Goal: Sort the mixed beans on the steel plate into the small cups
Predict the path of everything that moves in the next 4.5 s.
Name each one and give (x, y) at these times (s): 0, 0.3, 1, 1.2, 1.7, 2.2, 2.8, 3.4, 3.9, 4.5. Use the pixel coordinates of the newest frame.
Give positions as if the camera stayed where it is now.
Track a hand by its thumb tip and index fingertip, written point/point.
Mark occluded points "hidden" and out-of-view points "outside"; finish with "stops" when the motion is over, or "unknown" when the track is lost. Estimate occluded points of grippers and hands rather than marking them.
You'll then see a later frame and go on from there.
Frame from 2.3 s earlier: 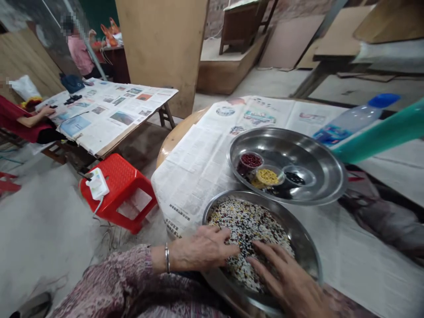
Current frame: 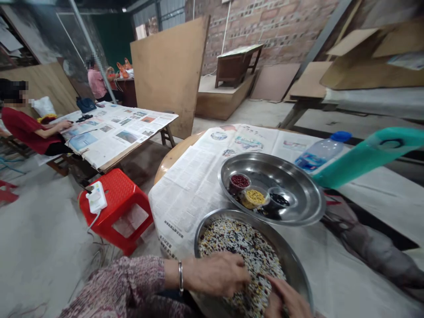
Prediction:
right hand: (271, 290)/(266, 274) (280, 294)/(273, 272) (281, 293)/(275, 274) (282, 293)/(277, 273) (284, 294)/(280, 273) (284, 293)/(281, 274) (279, 290)/(279, 275) (278, 290)/(277, 275) (243, 263)/(240, 249) (267, 297)/(255, 279)

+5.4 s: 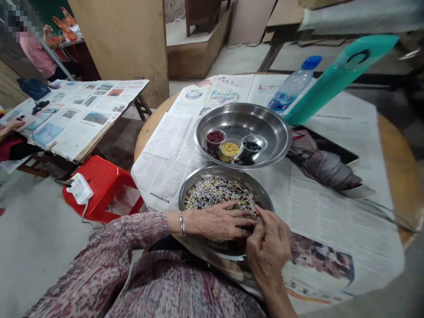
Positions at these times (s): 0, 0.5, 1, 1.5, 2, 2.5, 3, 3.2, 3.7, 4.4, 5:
pile of mixed beans: (220, 201) (225, 210) (222, 212) (220, 205) (222, 203) (219, 208) (220, 204) (222, 208) (221, 203) (224, 206) (219, 209)
left hand: (240, 236)/(246, 235) (218, 214)/(211, 196) (240, 204)/(244, 192) (232, 225)/(233, 223) (203, 204)/(205, 204) (200, 210)/(200, 211) (195, 209)/(198, 203) (196, 209)/(199, 203) (197, 209)/(199, 207) (197, 209)/(198, 204) (201, 209)/(197, 210)
right hand: (259, 223)/(256, 206) (255, 220)/(252, 205) (260, 222)/(256, 207) (260, 222)/(257, 206) (208, 232)/(200, 231) (231, 214)/(236, 203) (198, 207)/(191, 205) (197, 201)/(192, 198) (209, 230)/(197, 225) (197, 212)/(192, 206) (229, 216)/(214, 205)

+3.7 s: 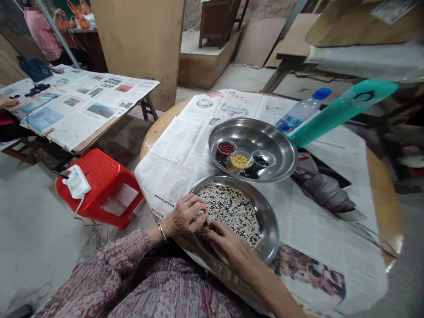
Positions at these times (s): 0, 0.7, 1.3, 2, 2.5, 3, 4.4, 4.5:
pile of mixed beans: (229, 213) (231, 216) (225, 218) (228, 216) (222, 219) (229, 216) stops
right hand: (214, 239)/(202, 233) (202, 219)/(197, 212) (235, 227)/(219, 214) (207, 236)/(195, 230) (224, 214)/(223, 205) (219, 243)/(208, 244) (213, 225)/(205, 218) (209, 234)/(201, 233)

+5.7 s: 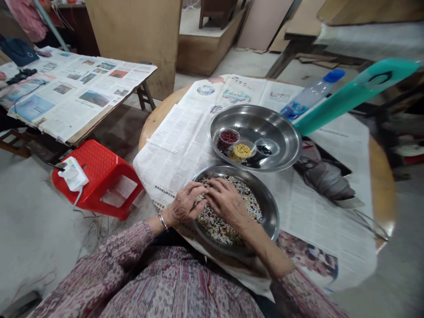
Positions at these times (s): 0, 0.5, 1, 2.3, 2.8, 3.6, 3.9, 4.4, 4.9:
pile of mixed beans: (228, 210) (227, 204) (228, 206) (229, 208) (226, 205) (224, 201) (227, 207) (224, 207) (230, 209)
left hand: (205, 201)/(209, 193) (207, 202)/(209, 198) (215, 214)/(222, 213) (220, 207)/(215, 194) (238, 220)/(240, 214) (234, 227)/(236, 228) (228, 193)/(228, 182) (259, 224)/(265, 214) (221, 211)/(222, 211)
right hand: (207, 196)/(202, 190) (222, 230)/(215, 226) (247, 217)/(238, 208) (256, 216)/(250, 206) (265, 217)/(264, 209) (264, 218)/(261, 208) (260, 216)/(259, 206) (286, 227)/(279, 212) (280, 224)/(271, 209)

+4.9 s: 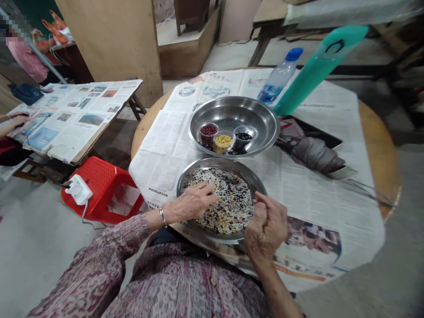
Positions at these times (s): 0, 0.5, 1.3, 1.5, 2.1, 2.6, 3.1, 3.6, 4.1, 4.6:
pile of mixed beans: (221, 201) (218, 199) (216, 196) (219, 201) (218, 196) (215, 201) (209, 197) (213, 201) (213, 201) (216, 194)
left hand: (211, 204)/(213, 204) (230, 199)/(231, 199) (236, 217)/(242, 216) (218, 191)/(224, 190) (193, 205)/(197, 205) (195, 206)/(194, 208) (195, 208)/(193, 210) (201, 215)/(197, 211) (201, 214)/(196, 211) (193, 204)/(196, 201)
right hand: (261, 206)/(254, 194) (258, 205)/(254, 193) (257, 205)/(254, 193) (257, 205)/(254, 193) (201, 210)/(196, 197) (227, 208)/(223, 199) (217, 198)/(214, 196) (223, 140)/(223, 142) (224, 141)/(224, 141) (198, 211)/(196, 215)

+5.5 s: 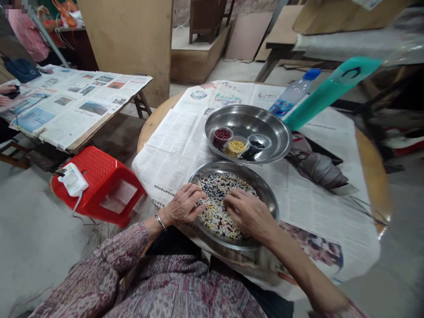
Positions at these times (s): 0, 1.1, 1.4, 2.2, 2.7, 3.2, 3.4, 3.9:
left hand: (207, 206)/(206, 201) (207, 205)/(202, 205) (208, 205)/(202, 206) (207, 206)/(208, 198) (207, 205)/(206, 199) (207, 207)/(206, 200) (210, 210)/(208, 201) (232, 218)/(237, 221)
right hand: (228, 204)/(225, 207) (218, 205)/(213, 208) (242, 220)/(238, 224) (208, 202)/(202, 202) (238, 197)/(238, 198) (220, 194)/(212, 194) (242, 195)/(235, 193) (261, 213)/(249, 200)

